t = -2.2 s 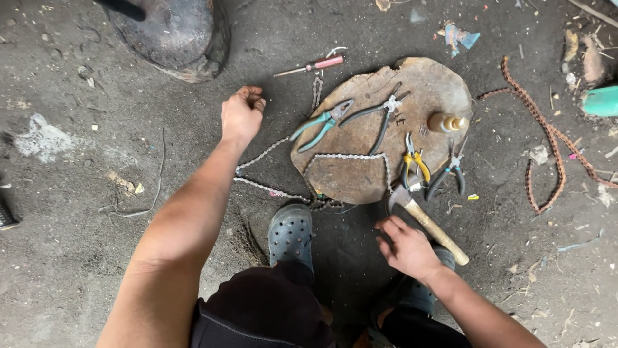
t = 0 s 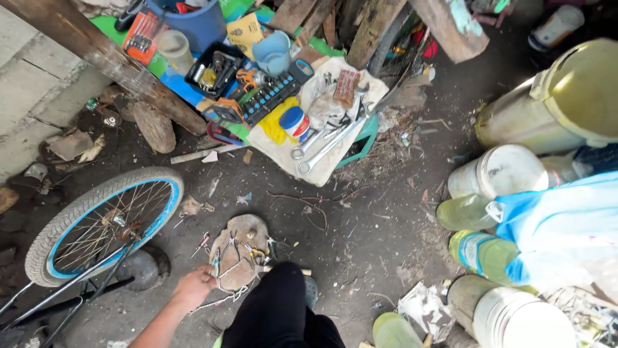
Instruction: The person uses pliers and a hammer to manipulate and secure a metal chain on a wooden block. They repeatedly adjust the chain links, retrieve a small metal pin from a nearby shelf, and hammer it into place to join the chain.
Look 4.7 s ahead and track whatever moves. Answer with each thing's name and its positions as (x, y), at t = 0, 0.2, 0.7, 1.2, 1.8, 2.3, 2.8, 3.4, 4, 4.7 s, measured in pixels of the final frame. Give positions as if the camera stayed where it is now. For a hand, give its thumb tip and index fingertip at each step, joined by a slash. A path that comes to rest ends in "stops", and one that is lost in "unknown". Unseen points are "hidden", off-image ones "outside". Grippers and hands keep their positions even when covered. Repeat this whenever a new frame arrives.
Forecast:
crumpled grey rag: (325, 104) (325, 104) (325, 104) (325, 104) (324, 104) (328, 90) (326, 102) stops
flat packet with red print: (346, 87) (346, 87) (346, 87) (346, 87) (346, 87) (350, 69) (352, 83) stops
left hand: (219, 278)/(219, 283) (232, 296)/(227, 289) (360, 175)/(355, 175) (342, 189)/(339, 189) (321, 159)/(321, 153) (320, 153)/(318, 143) (296, 147)/(303, 136) (305, 166)/(301, 157) (287, 201)/(278, 205) (316, 196)/(311, 197)

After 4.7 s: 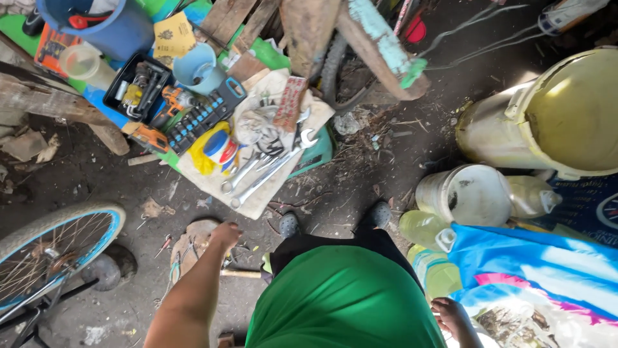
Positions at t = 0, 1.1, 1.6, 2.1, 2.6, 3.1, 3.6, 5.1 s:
silver bicycle chain: (181, 279) (181, 279) (181, 279) (181, 279) (181, 279) (181, 279) (181, 279) (206, 265)
small metal nut: hidden hidden hidden (300, 126) (374, 219) outside outside (214, 263)
left hand: (244, 231)/(242, 229) (292, 140)/(295, 136) (293, 138)/(292, 141) (311, 128)/(316, 124) (372, 222)/(371, 218) outside outside (206, 269)/(205, 266)

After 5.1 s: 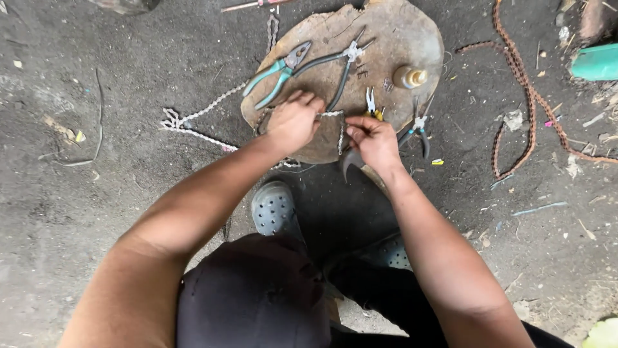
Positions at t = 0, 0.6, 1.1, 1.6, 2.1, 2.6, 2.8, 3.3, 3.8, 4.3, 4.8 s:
silver bicycle chain: (326, 114) (324, 107) (323, 107) (324, 108) (325, 105) (323, 98) (312, 106) (293, 130) (295, 121) (276, 144) (296, 102)
large black-handled snap ring pliers: (340, 62) (340, 62) (340, 62) (340, 62) (340, 62) (340, 62) (340, 62) (347, 64) (341, 77) (322, 94) (325, 97)
small metal nut: (346, 123) (338, 106) (337, 107) hidden hidden hidden hidden hidden hidden hidden hidden
left hand: (315, 122)/(316, 112) (311, 95)/(326, 97) (315, 91)/(329, 92) (320, 102)/(329, 97) (324, 99)/(331, 99) (316, 104)/(319, 97) (309, 114)/(313, 108) (291, 133)/(296, 122) (291, 123)/(299, 118) (323, 81)/(327, 75) (293, 105)/(299, 101)
right hand: (349, 126)/(345, 118) (340, 105)/(336, 103) (337, 105)/(337, 108) (337, 107)/(338, 106) (336, 108)/(339, 105) (382, 135)/(381, 133) (369, 121)/(364, 114) (348, 88)/(355, 89) (346, 110)/(360, 103) (338, 120)/(340, 111) (357, 124)/(366, 117)

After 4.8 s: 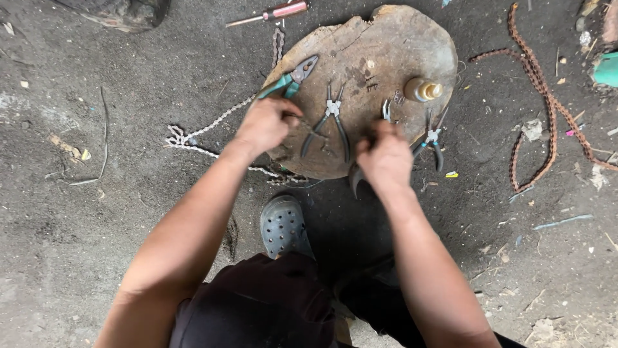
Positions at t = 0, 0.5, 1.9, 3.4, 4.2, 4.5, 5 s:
silver bicycle chain: (301, 123) (309, 161) (291, 166) (328, 104) (329, 100) (328, 101) (327, 106)
yellow-handled pliers: (387, 116) (381, 125) (337, 117) (338, 115) (338, 114) (335, 116) (331, 124)
left hand: (298, 125)/(304, 121) (318, 149)/(325, 150) (317, 151)/(322, 147) (329, 109)/(330, 105) (329, 105)/(328, 101) (327, 106)/(326, 103) (327, 108)/(325, 107)
right hand: (365, 143)/(374, 135) (382, 141)/(389, 138) (335, 135)/(349, 132) (340, 123)/(343, 115) (339, 118)/(346, 111) (337, 118)/(340, 116) (343, 109)/(348, 106)

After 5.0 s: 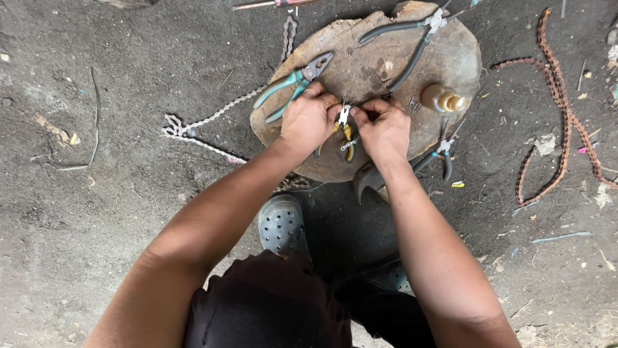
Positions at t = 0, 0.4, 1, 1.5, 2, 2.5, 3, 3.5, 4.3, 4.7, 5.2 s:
silver bicycle chain: (338, 106) (338, 103) (321, 120) (321, 120) (333, 109) (335, 108) (343, 106) (345, 106) stops
claw hammer with wooden handle: (376, 187) (376, 187) (376, 187) (376, 187) (398, 214) (401, 211) stops
small metal nut: hidden hidden (352, 185) (361, 169) (342, 104) (344, 104) (351, 105) (353, 105) (353, 107) (354, 110) (357, 110)
left hand: (338, 108)/(336, 107) (338, 105)/(336, 103) (354, 193)/(363, 176) (356, 166)/(361, 162) (341, 105)/(345, 93) (344, 105)/(343, 95) (344, 105)/(352, 98) (346, 105)/(355, 101) (349, 105)/(357, 103) stops
right hand: (354, 110)/(360, 107) (370, 112)/(370, 107) (356, 180)/(369, 175) (372, 176)/(372, 167) (389, 204)/(393, 191) (386, 203)/(392, 190) (387, 203)/(394, 191) (387, 204)/(394, 193) (383, 203)/(395, 191) stops

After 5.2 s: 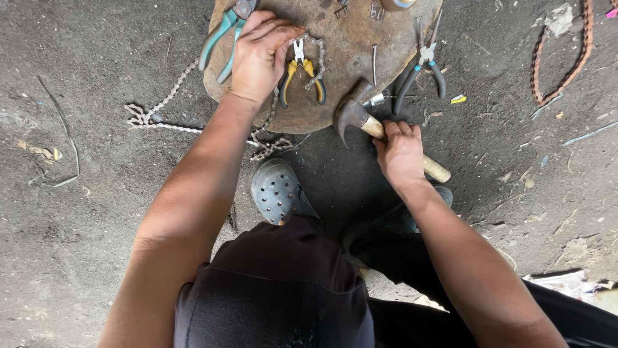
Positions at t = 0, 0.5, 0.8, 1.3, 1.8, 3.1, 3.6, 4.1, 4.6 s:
silver bicycle chain: (293, 41) (294, 40) (294, 40) (293, 39) (299, 42) (295, 43) (300, 47) stops
claw hammer with wooden handle: (384, 135) (383, 136) (383, 134) (385, 135) (386, 111) (357, 81) (349, 79) stops
left hand: (289, 33)/(303, 31) (294, 33)/(304, 31) (291, 34)/(304, 32) (291, 36)/(292, 7) (298, 40)/(296, 11) (292, 34)/(301, 27) (304, 39)/(301, 16) stops
right hand: (375, 141)/(384, 126) (375, 141)/(384, 127) (375, 141)/(384, 126) (379, 141)/(386, 127) (374, 116)/(378, 115) (350, 75)/(362, 87) (340, 74)/(362, 83) (339, 74)/(358, 85) (334, 75)/(356, 88)

